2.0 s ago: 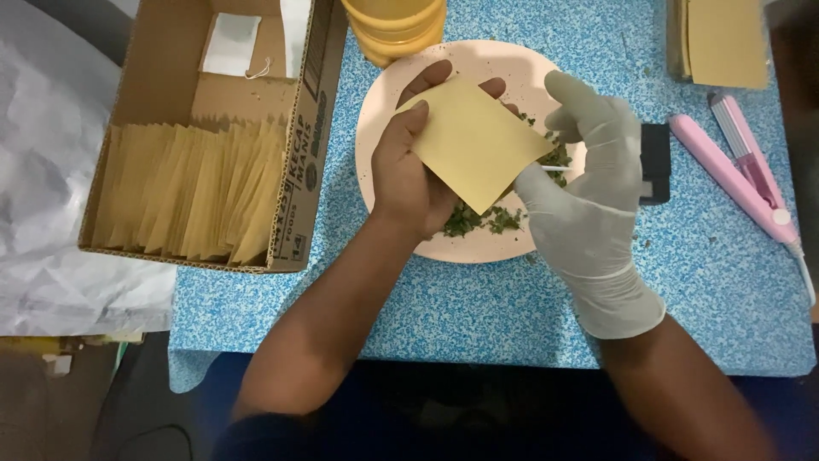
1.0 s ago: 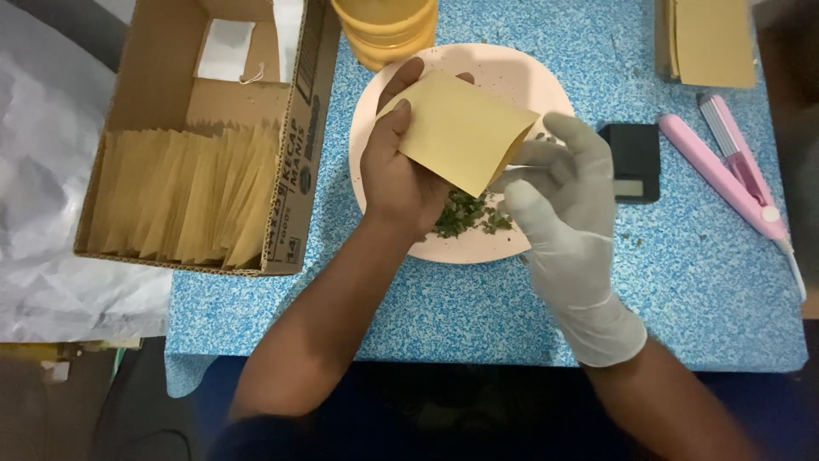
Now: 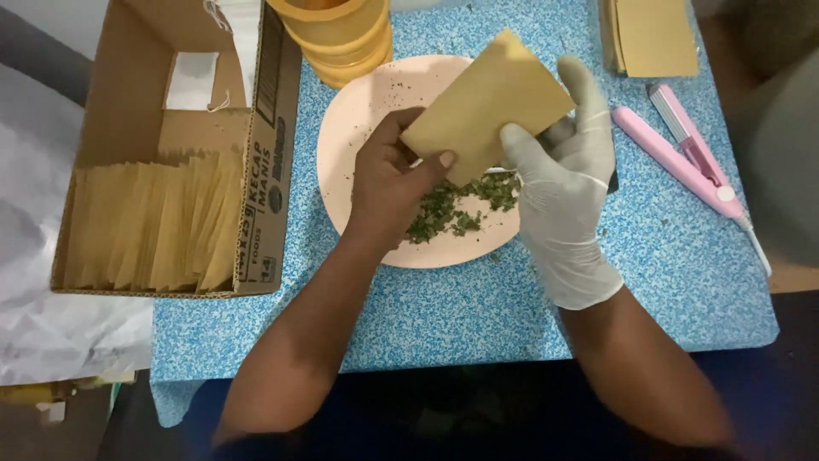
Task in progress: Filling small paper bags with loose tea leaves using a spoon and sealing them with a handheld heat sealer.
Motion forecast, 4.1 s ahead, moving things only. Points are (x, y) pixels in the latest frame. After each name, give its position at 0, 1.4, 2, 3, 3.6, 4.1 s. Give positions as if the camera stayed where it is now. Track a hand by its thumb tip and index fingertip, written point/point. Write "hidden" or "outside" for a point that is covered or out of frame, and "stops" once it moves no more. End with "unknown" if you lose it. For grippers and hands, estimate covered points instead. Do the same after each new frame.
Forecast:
small brown paper bag: (486, 109) (458, 179) (462, 168) (566, 176) (597, 192) (588, 217)
pink handheld heat sealer: (682, 156) (682, 156) (682, 156) (731, 139) (629, 199) (621, 205)
left hand: (450, 156)/(431, 116) (439, 168)/(437, 152) (442, 156)/(440, 157) (548, 164)/(541, 150) (571, 199)/(572, 175) (572, 201)/(574, 174)
right hand: (512, 134)/(568, 67) (479, 172)/(513, 109) (622, 123)/(627, 84) (749, 161)/(717, 113) (637, 234)/(671, 159) (638, 228)/(665, 169)

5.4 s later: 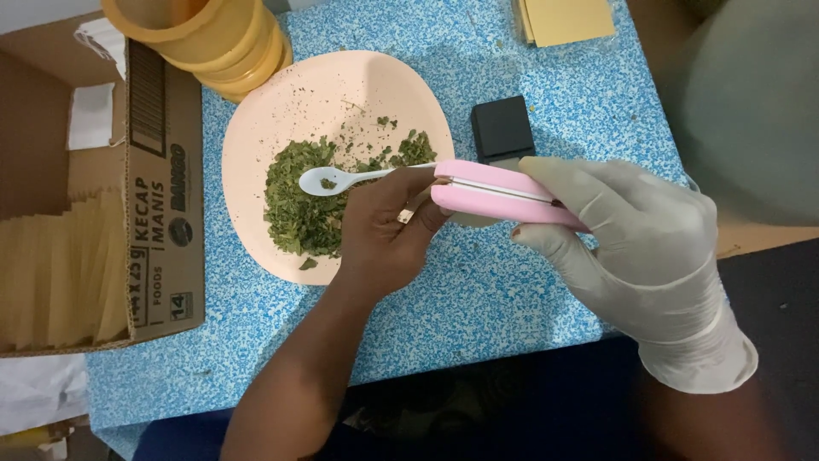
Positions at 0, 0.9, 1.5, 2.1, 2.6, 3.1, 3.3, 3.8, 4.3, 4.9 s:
small brown paper bag: (471, 219) (446, 144) (453, 140) (457, 138) stops
pink handheld heat sealer: (512, 195) (509, 147) (511, 137) (517, 132) stops
left hand: (448, 200)/(451, 169) (386, 141)/(383, 119) (389, 148)/(385, 126) (391, 148)/(390, 127) stops
right hand: (519, 218)/(535, 161) (519, 160)/(515, 121) (529, 153)/(512, 135) (532, 154)/(516, 129) (530, 147)/(517, 140) (534, 151)/(518, 146) (534, 153)/(516, 137) (534, 152)/(520, 152) (534, 153)/(518, 145) (534, 154)/(516, 134)

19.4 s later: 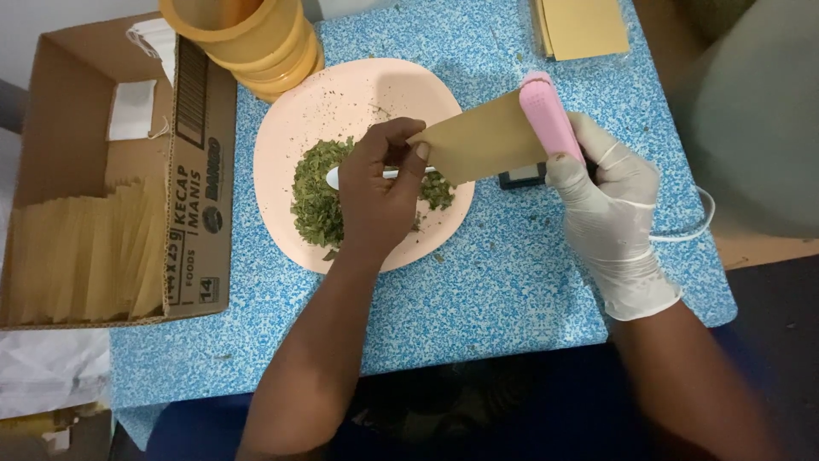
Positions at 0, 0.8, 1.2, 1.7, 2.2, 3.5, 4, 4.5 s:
small brown paper bag: (484, 137) (484, 137) (483, 137) (483, 137) (483, 138) (484, 137) (482, 139) (466, 169)
pink handheld heat sealer: (550, 120) (551, 120) (551, 121) (551, 121) (550, 122) (550, 122) (549, 123) (520, 161)
left hand: (421, 148)/(421, 127) (421, 148)/(420, 127) (421, 146)/(421, 127) (421, 146)/(421, 128) (422, 147)/(421, 128) (421, 146)/(421, 126) (419, 151)/(420, 124) (450, 171)/(445, 152)
right hand: (555, 154)/(535, 135) (554, 149)/(537, 140) (557, 152)/(535, 128) (554, 149)/(532, 130) (553, 150)/(535, 136) (555, 153)/(536, 144) (554, 151)/(536, 149) (521, 177)/(515, 145)

